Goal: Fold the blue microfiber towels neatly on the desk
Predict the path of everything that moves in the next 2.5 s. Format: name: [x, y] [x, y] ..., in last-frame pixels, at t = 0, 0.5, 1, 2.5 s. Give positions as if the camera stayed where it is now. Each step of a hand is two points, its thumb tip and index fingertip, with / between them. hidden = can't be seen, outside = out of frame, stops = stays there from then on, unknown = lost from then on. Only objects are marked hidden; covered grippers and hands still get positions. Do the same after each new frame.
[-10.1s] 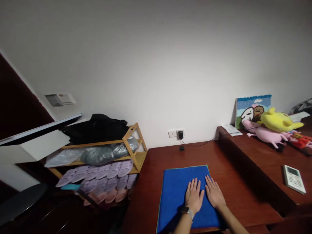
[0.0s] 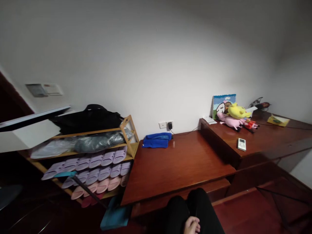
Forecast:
blue microfiber towel with white tag: [156, 143] [156, 143] [156, 143] [171, 175]
left hand: [199, 214]/[198, 215] [202, 220]/[199, 223] [161, 182]/[164, 180] [152, 198]/[157, 189]

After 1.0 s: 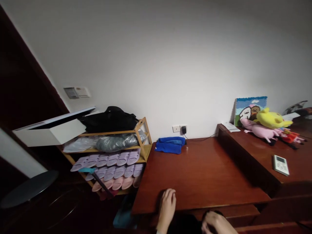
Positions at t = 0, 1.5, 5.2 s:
blue microfiber towel with white tag: [168, 148] [185, 190] [195, 184]
left hand: [174, 196]/[177, 194] [164, 214]/[169, 204] [149, 204]/[140, 215]

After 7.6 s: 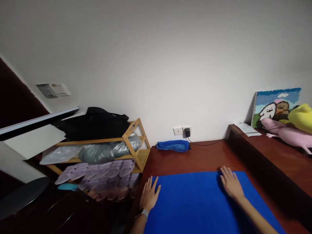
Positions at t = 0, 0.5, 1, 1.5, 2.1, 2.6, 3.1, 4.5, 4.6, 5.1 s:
left hand: [159, 185]/[157, 176] [158, 185]/[157, 176] [158, 184]/[157, 176] [159, 185]/[157, 176] [159, 185]/[157, 176] [158, 184]/[157, 175] [156, 211]/[156, 197] [155, 216]/[154, 201] [155, 215]/[154, 200] [157, 186]/[155, 178]
right hand: [220, 177]/[219, 169] [185, 183]/[185, 174] [235, 179]/[236, 170] [228, 177]/[227, 170] [203, 182]/[202, 172] [240, 180]/[239, 171] [195, 203]/[195, 188] [258, 213]/[255, 199] [255, 212]/[252, 197] [179, 190]/[181, 179]

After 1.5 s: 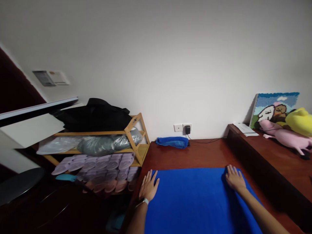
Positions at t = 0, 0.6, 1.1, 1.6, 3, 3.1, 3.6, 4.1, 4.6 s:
left hand: [158, 179]/[156, 171] [158, 179]/[156, 170] [157, 178]/[156, 170] [154, 203]/[155, 191] [154, 208]/[153, 194] [154, 207]/[153, 194] [156, 180]/[154, 172] stops
right hand: [225, 174]/[224, 167] [201, 178]/[200, 169] [236, 178]/[236, 169] [194, 197]/[193, 183] [251, 208]/[248, 195] [248, 206]/[246, 194] [178, 184]/[180, 174] [217, 177]/[218, 168] [220, 175]/[221, 166]

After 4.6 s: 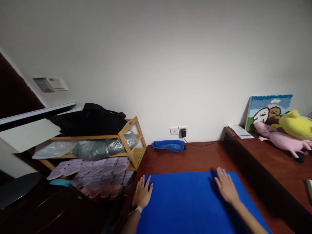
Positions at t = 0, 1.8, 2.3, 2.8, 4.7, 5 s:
blue microfiber towel with white tag: [195, 203] [195, 203] [195, 203] [188, 202] [160, 211] [157, 217]
left hand: [151, 184]/[149, 176] [206, 202]/[206, 197] unknown
right hand: [215, 179]/[216, 170] [236, 177]/[231, 170] [236, 176]/[231, 170] [230, 172]/[227, 171] [143, 177]/[144, 177] [154, 177]/[157, 176]

